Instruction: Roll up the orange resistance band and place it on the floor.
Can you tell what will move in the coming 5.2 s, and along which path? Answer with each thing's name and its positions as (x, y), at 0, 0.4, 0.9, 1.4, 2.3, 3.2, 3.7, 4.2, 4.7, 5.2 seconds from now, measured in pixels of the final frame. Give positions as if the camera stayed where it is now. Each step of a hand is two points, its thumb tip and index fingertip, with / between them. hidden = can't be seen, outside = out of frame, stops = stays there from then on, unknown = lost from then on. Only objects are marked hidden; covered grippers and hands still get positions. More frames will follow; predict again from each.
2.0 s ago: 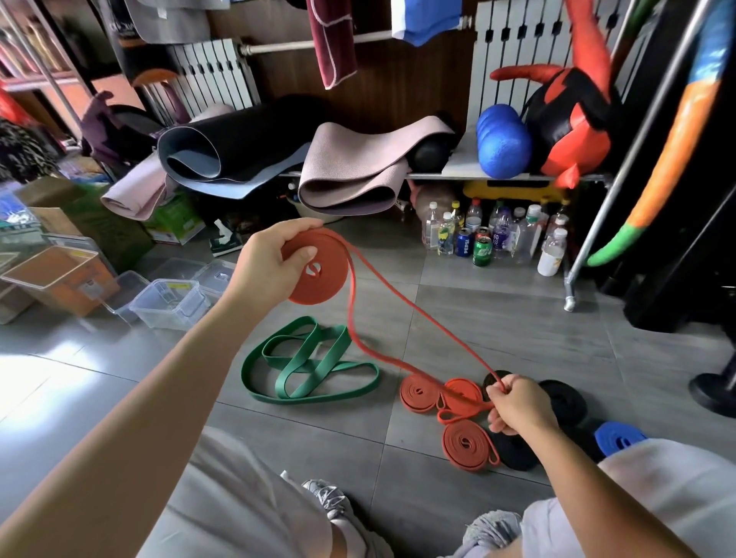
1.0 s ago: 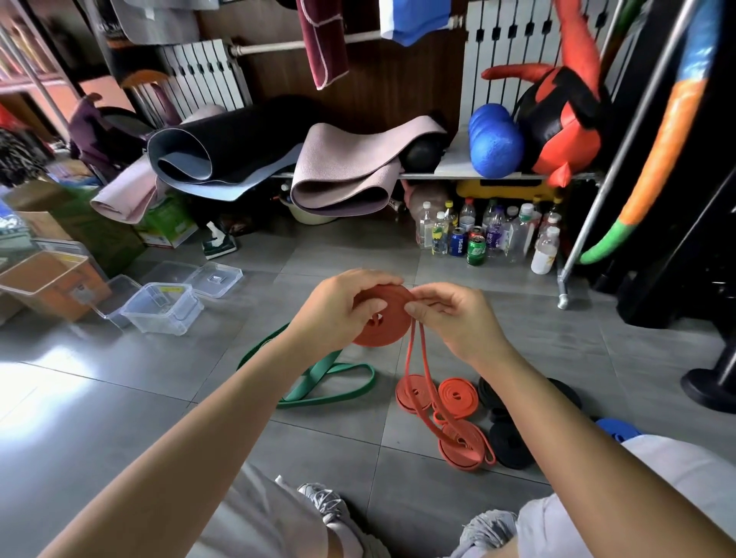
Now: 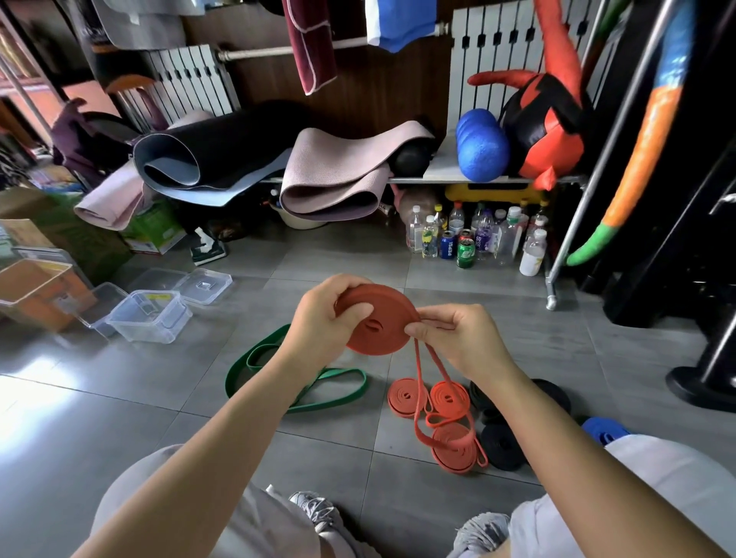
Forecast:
orange resistance band: (378, 320) (384, 336) (378, 321) (377, 333) (384, 320) (390, 330) (388, 322) (394, 263) (409, 318) (429, 358)
left hand: (369, 308)/(376, 289) (374, 324)/(389, 288) (364, 311)/(375, 279) (367, 316)/(397, 294) (367, 309)/(387, 275) (377, 315)/(390, 281) (375, 305)/(384, 270) (387, 248)/(395, 220) (392, 312)/(396, 302) (413, 354)/(415, 344)
right hand: (402, 330)/(400, 312) (401, 337)/(398, 323) (404, 336)/(404, 318) (395, 329)/(392, 311) (411, 331)/(409, 311) (419, 327)/(416, 311) (421, 321)/(417, 320) (413, 267)/(414, 267) (423, 327)/(423, 323) (441, 366)/(443, 364)

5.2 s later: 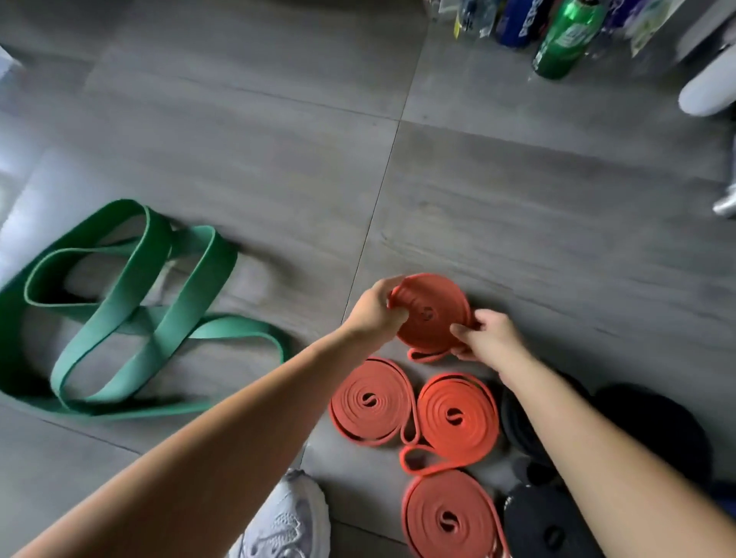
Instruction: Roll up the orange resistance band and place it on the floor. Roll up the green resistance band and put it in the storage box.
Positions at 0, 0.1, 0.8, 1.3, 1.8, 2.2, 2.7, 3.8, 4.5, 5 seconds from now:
orange resistance band: (429, 313) (427, 321) (431, 330) (431, 328) (431, 318) (433, 331) stops
green resistance band: (132, 311) (132, 311) (132, 311) (132, 311) (128, 315) (105, 329) hidden hidden hidden hidden
left hand: (396, 313)/(405, 279) (395, 326)/(401, 292) (412, 364)/(390, 340) (392, 342)/(390, 342) (287, 335)/(268, 331) (268, 429)/(243, 398) unknown
right hand: (450, 330)/(458, 333) (447, 335)/(461, 344) (445, 344)/(472, 328) (446, 343)/(469, 317) (399, 348)/(413, 314) (340, 392)/(347, 345) unknown

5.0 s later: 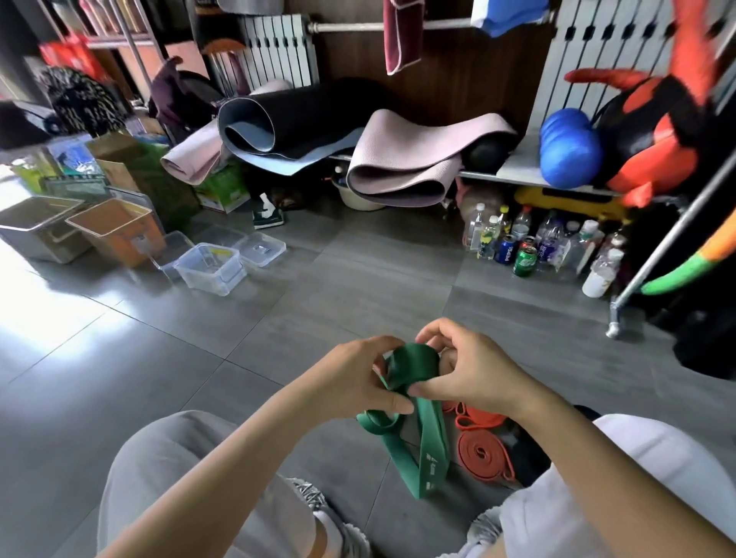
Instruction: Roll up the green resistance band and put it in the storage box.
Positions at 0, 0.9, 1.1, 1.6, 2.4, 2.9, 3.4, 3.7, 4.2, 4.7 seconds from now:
green resistance band: (412, 370) (409, 339) (413, 343) (413, 332) (406, 299) (409, 236) (395, 240) (395, 240) (410, 264) (419, 206)
left hand: (413, 407)/(408, 349) (397, 361)/(400, 330) (405, 370)/(402, 331) (411, 354)/(411, 319) (404, 318)/(407, 285) (409, 252)/(410, 225) (391, 256)/(391, 224) (391, 254)/(393, 230) (403, 278)/(409, 248) (419, 215)/(420, 199)
right hand: (406, 394)/(410, 346) (413, 370)/(409, 332) (409, 373)/(410, 339) (414, 367)/(413, 318) (410, 330)/(412, 281) (406, 261)/(410, 231) (403, 263)/(401, 231) (400, 261)/(400, 233) (410, 286)/(410, 248) (425, 233)/(425, 198)

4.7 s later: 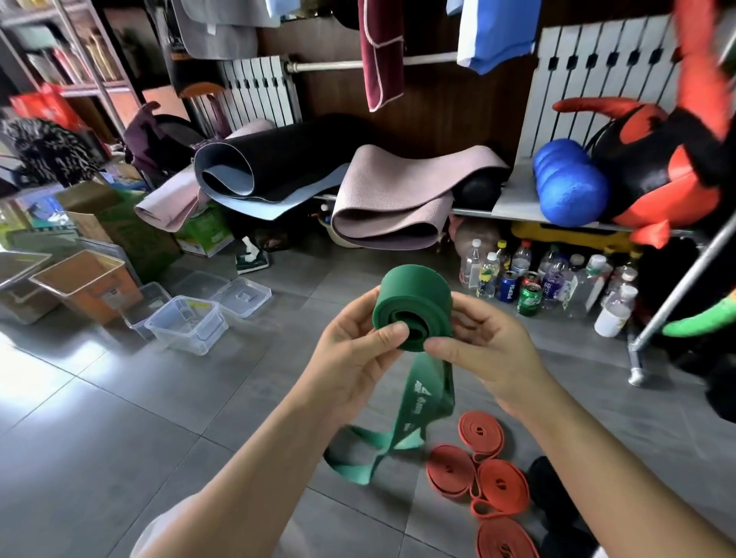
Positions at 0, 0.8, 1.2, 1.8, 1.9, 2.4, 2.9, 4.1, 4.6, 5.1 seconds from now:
green resistance band: (413, 307) (384, 235) (420, 274) (431, 383) (432, 369) (442, 401) (428, 347) (421, 360) (418, 394) (422, 364)
left hand: (415, 331)/(413, 290) (385, 250)/(382, 192) (425, 293)/(394, 215) (424, 403)/(420, 335) (426, 396)/(424, 334) (437, 424)/(440, 370) (431, 379)/(421, 330) (417, 387)/(410, 343) (409, 408)/(409, 363) (410, 387)/(404, 347)
right hand: (424, 355)/(420, 297) (421, 301)/(422, 226) (433, 314)/(439, 249) (466, 490)/(448, 368) (460, 445)/(451, 357) (446, 425)/(442, 381) (454, 392)/(445, 335) (442, 396)/(441, 346) (422, 410)/(414, 361) (440, 396)/(439, 346)

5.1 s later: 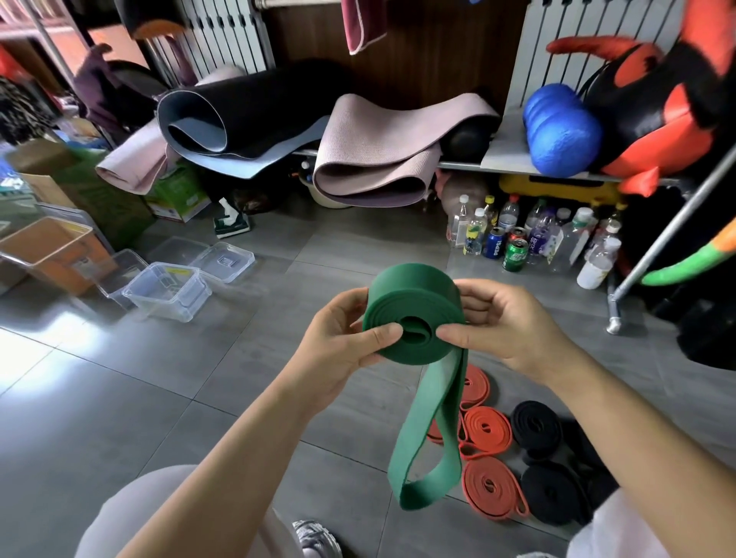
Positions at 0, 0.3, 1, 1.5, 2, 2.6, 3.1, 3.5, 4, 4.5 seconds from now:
green resistance band: (414, 313) (412, 333) (412, 335) (407, 322) (408, 327) (409, 306) (409, 341) (414, 308) (419, 335) (412, 332)
left hand: (402, 336)/(395, 298) (399, 359)/(393, 307) (419, 354)/(408, 292) (408, 348)/(390, 275) (408, 347)/(395, 291) (407, 326)/(379, 273) (401, 352)/(402, 305) (394, 327)/(386, 281) (407, 353)/(402, 307) (413, 354)/(402, 288)
right hand: (433, 344)/(432, 294) (438, 358)/(425, 304) (438, 356)/(427, 302) (430, 350)/(425, 303) (429, 348)/(425, 289) (435, 339)/(436, 290) (428, 366)/(418, 313) (455, 350)/(446, 293) (451, 355)/(436, 307) (454, 355)/(441, 299)

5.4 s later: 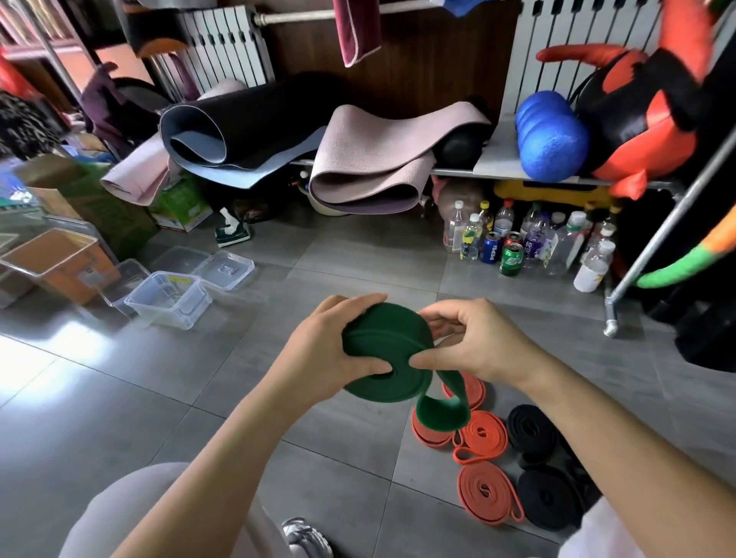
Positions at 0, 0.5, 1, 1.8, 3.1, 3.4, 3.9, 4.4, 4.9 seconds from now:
green resistance band: (388, 351) (375, 311) (390, 306) (493, 334) (580, 404) (650, 393) (644, 436) (599, 446) (581, 445)
blue resistance band: hidden hidden hidden hidden (698, 511) (698, 511) (698, 511) (698, 511) (683, 503)
left hand: (389, 364)/(389, 289) (375, 329)/(351, 267) (387, 311)/(354, 270) (438, 296)/(486, 332) (573, 474)/(587, 403) (649, 457)/(659, 390) (652, 481)/(652, 437) (606, 487)/(603, 446) (588, 485)/(586, 444)
right hand: (406, 369)/(401, 323) (416, 351)/(417, 295) (419, 332)/(420, 293) (506, 340)/(533, 324) (584, 403)/(606, 414) (676, 390)/(692, 409) (675, 446)/(672, 459) outside/(699, 515) (685, 545)/(683, 516)

